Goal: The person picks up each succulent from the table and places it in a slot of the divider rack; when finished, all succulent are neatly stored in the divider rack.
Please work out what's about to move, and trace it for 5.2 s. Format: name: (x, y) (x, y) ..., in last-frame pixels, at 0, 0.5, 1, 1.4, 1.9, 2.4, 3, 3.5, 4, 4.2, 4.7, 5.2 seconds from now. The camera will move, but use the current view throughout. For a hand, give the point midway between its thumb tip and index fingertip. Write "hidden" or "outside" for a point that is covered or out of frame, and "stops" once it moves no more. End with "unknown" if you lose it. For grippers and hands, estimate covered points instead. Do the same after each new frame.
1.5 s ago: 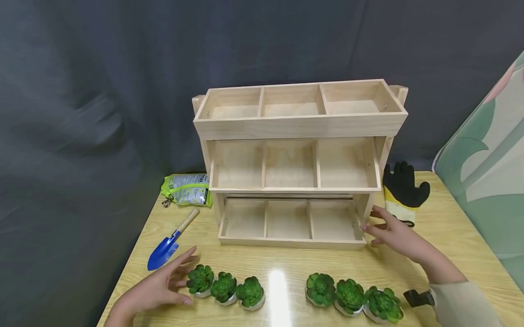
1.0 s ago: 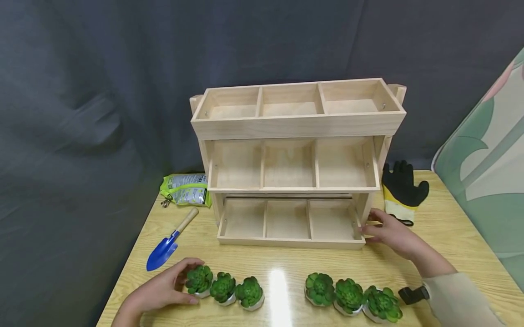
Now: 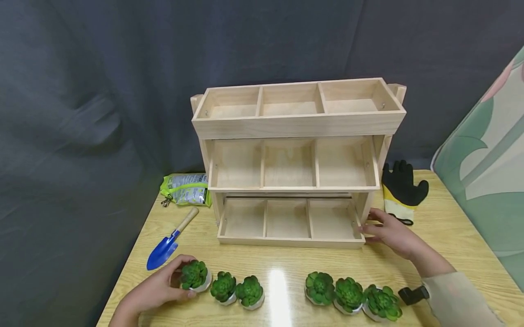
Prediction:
green succulent in white pot: (196, 276) (195, 269) (210, 251) (227, 236) (240, 222) (245, 221) stops
left hand: (203, 276) (201, 269) (215, 252) (231, 236) (244, 223) (248, 222) (251, 223) (252, 215) (239, 220) (234, 227) (223, 254) (226, 279)

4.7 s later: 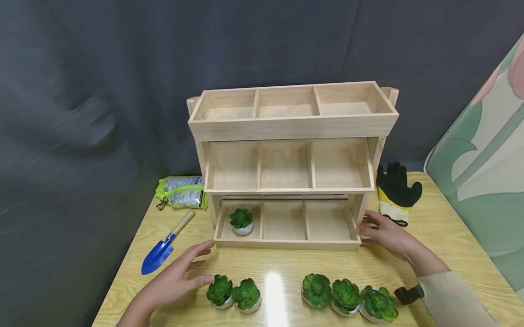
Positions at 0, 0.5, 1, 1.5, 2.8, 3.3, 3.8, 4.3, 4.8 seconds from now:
green succulent in white pot: (220, 292) (220, 292) (220, 291) (220, 292) (219, 291) (218, 287) (216, 280) (218, 269) (231, 255)
left hand: (219, 256) (222, 281) (229, 291) (230, 295) (230, 293) (227, 288) (223, 280) (225, 268) (238, 256)

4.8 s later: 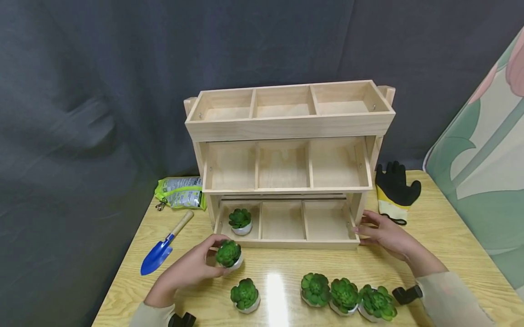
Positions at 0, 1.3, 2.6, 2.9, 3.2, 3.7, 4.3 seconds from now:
green succulent in white pot: (229, 255) (277, 223) (287, 221) stops
left hand: (237, 256) (282, 223) (293, 221) (292, 217) (285, 217) (261, 244) (245, 268)

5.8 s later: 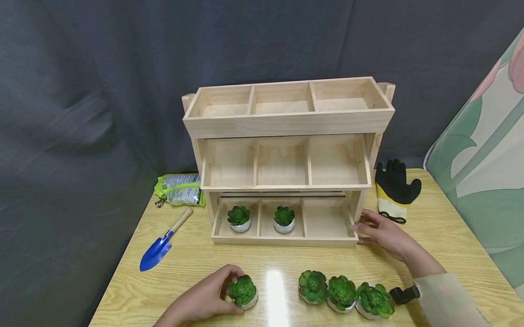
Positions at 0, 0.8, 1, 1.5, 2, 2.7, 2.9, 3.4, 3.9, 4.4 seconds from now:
green succulent in white pot: (243, 292) (244, 291) (244, 290) (250, 274) (267, 246) (311, 220) (320, 215) (331, 214) (332, 218) (331, 219)
left hand: (250, 293) (252, 293) (252, 292) (258, 274) (274, 248) (315, 219) (325, 215) (336, 214) (334, 227) (333, 225)

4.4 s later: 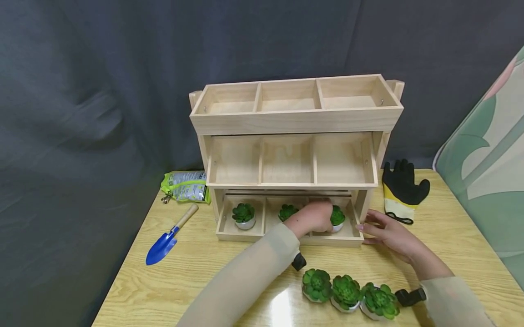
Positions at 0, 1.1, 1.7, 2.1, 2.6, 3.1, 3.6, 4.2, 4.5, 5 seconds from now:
left hand: (338, 224) (309, 225) (260, 229) (222, 217) stops
right hand: (364, 217) (364, 218) (364, 218) (364, 218) (364, 217) (364, 218) (366, 216) (385, 234) (387, 256) (392, 289)

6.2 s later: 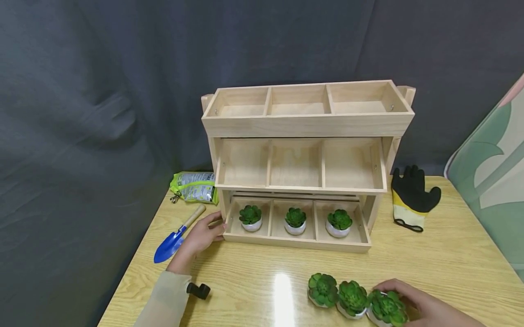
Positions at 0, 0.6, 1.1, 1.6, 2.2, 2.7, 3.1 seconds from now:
green succulent in white pot: (386, 308) (391, 303) (389, 277) (359, 248) (290, 186) (256, 162) (238, 157)
right hand: (389, 304) (396, 300) (395, 276) (363, 247) (294, 191) (261, 164) (245, 160)

